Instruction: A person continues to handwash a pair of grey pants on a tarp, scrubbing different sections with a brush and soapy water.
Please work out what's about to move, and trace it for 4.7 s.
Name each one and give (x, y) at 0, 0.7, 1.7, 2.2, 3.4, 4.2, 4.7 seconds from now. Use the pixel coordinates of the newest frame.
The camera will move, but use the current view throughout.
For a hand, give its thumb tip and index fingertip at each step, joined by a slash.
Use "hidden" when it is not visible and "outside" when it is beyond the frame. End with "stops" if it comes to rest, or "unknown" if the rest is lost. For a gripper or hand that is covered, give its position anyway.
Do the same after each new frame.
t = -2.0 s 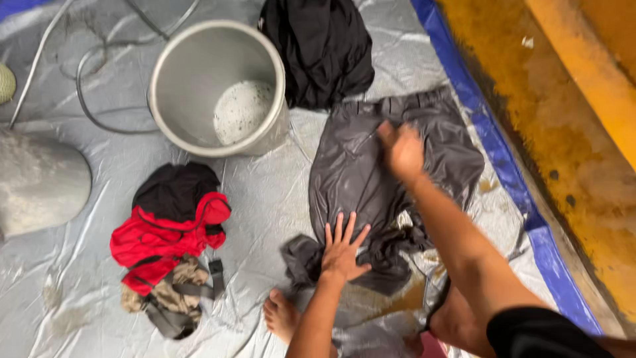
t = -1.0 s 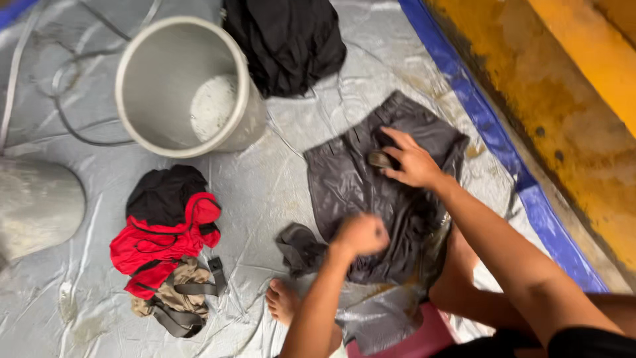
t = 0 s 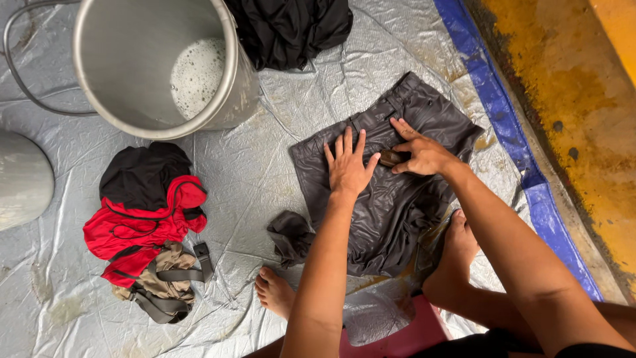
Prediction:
grey pants: (383, 189) (382, 191) (381, 184) (385, 180) (385, 185) (377, 182) (369, 188)
dark scrub brush: (394, 157) (345, 143) (377, 94) (381, 114) (361, 123) (325, 130) (349, 125)
left hand: (381, 159)/(364, 135) (371, 184)/(353, 159) (375, 186)/(352, 156) (385, 186)/(366, 153) (386, 194)/(366, 157) (340, 201)/(319, 166) (335, 201)/(318, 170)
right hand: (393, 182)/(390, 155) (341, 155)/(333, 138) (368, 97)/(370, 89) (377, 131)/(367, 106) (356, 131)/(344, 126) (334, 118)/(340, 111) (346, 120)/(370, 123)

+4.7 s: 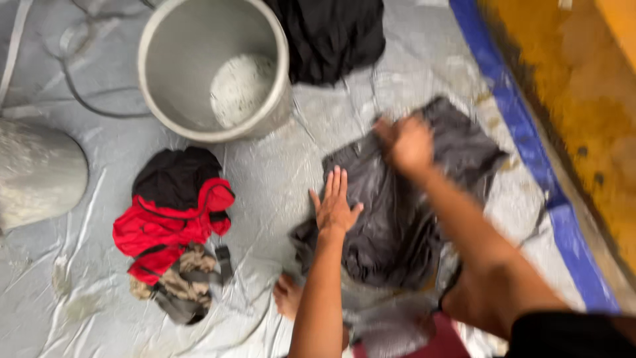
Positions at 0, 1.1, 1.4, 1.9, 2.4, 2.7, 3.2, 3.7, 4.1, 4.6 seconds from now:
grey pants: (396, 199) (409, 200) (435, 198) (413, 217) (406, 229) (402, 229) (398, 248) (398, 206) (389, 234) (376, 244)
dark scrub brush: (390, 133) (486, 230) stops
left hand: (361, 210)/(345, 179) (360, 174)/(353, 176) (386, 213)/(363, 201) (380, 215)/(376, 215) (366, 233)/(372, 232) (359, 239)/(328, 229) (388, 227)/(360, 192) (367, 142)/(360, 132) (399, 225)/(380, 201) (381, 209)/(373, 205)
right hand: (377, 132)/(398, 136) (441, 184)/(447, 170) (380, 185)/(389, 178) (408, 215)/(415, 208) (424, 216)/(462, 210) (409, 220)/(431, 202) (405, 220)/(405, 201) (409, 196)/(433, 158) (398, 216)/(411, 186) (380, 221)/(386, 216)

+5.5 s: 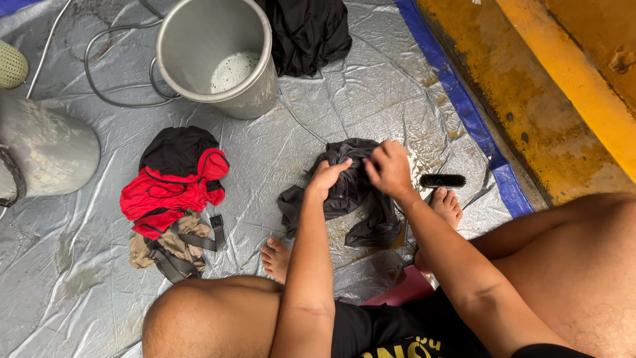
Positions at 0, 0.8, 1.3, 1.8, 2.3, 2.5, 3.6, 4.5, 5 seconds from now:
left hand: (357, 163)/(352, 164) (363, 172)/(362, 167) (359, 184)/(351, 180) (363, 184)/(360, 187) (365, 190)/(363, 192) (369, 181)/(366, 185) (354, 161)/(353, 154) (360, 178)/(356, 172) (360, 172)/(352, 171)
right hand: (363, 163)/(375, 164) (372, 173)/(369, 154) (371, 179)/(373, 183) (359, 177)/(356, 171) (364, 186)/(366, 180) (363, 185)/(364, 180) (361, 167)/(367, 176) (365, 181)/(370, 175) (383, 152)/(381, 155)

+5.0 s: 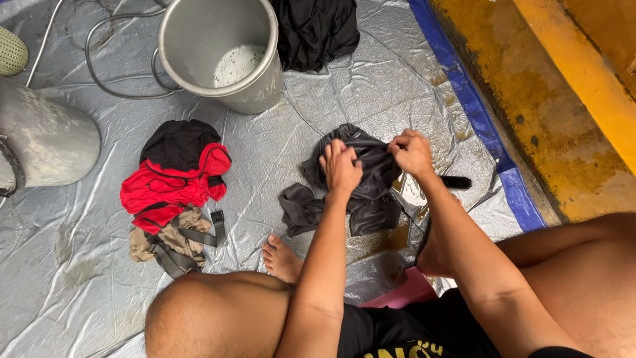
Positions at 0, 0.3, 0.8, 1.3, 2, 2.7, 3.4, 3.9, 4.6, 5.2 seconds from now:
grey pants: (366, 179) (357, 189) (359, 188) (362, 175) (358, 172) (360, 169) (359, 172) stops
left hand: (363, 168)/(355, 166) (379, 188)/(374, 182) (367, 172)/(361, 169) (364, 104)/(372, 103) (331, 118)/(338, 126) (371, 135)/(362, 129) (374, 122)/(366, 109) (352, 162)/(345, 168) (354, 128)/(353, 128) (340, 119)/(342, 125)
right hand: (388, 148)/(386, 151) (373, 177)/(377, 176) (363, 181)/(367, 177) (369, 142)/(374, 151) (384, 141)/(384, 123) (374, 113)/(372, 118) (364, 168)/(361, 160) (386, 139)/(385, 135) (367, 155)/(363, 149) (382, 136)/(372, 121)

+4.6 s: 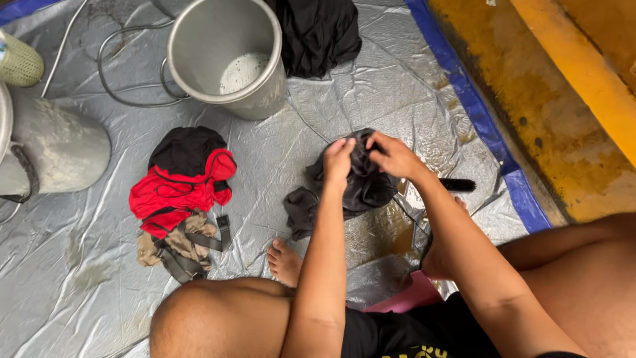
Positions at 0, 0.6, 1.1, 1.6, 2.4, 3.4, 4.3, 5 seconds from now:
grey pants: (360, 181) (360, 178) (361, 176) (364, 175) (367, 179) (365, 164) (372, 128) (377, 147)
left hand: (356, 133)/(356, 133) (342, 124)/(344, 130) (372, 143)/(353, 135) (380, 121)/(369, 125) (363, 108)/(360, 115) (353, 135)/(352, 124) (359, 151)/(336, 157) (359, 146)/(354, 152)
right hand: (370, 160)/(365, 153) (384, 140)/(374, 125) (380, 119)/(385, 121) (381, 133)/(378, 111) (365, 140)/(368, 128) (422, 83)/(445, 87) (399, 93)/(405, 93) (364, 180)/(364, 181)

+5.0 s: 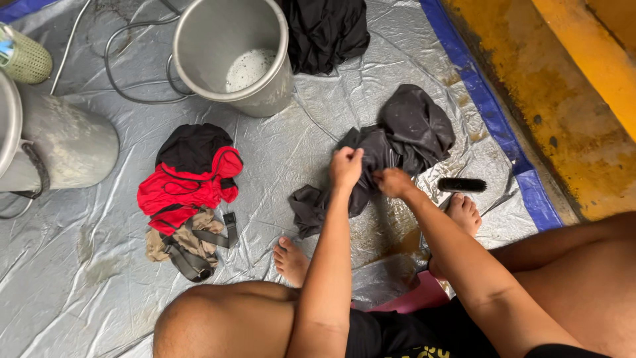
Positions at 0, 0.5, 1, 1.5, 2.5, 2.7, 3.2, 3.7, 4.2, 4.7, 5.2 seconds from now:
grey pants: (383, 149) (384, 143) (381, 150) (376, 156) (382, 155) (373, 158) (375, 167) (369, 157) (376, 157) stops
left hand: (364, 149)/(359, 154) (367, 136)/(357, 148) (354, 150)/(355, 150) (358, 161)/(352, 151) (359, 155)/(356, 148) (348, 177)/(326, 170) (367, 160)/(364, 139) (334, 123)/(331, 125) (353, 151)/(344, 161) (356, 170)/(357, 159) (367, 157)/(373, 153)
right hand: (370, 183)/(370, 183) (356, 162)/(362, 154) (359, 180)/(359, 171) (355, 179)/(354, 177) (358, 185)/(354, 170) (357, 172)/(354, 168) (355, 143)/(352, 128) (349, 163)/(360, 164) (355, 182)/(354, 172) (374, 190)/(376, 188) (377, 158)/(373, 148)

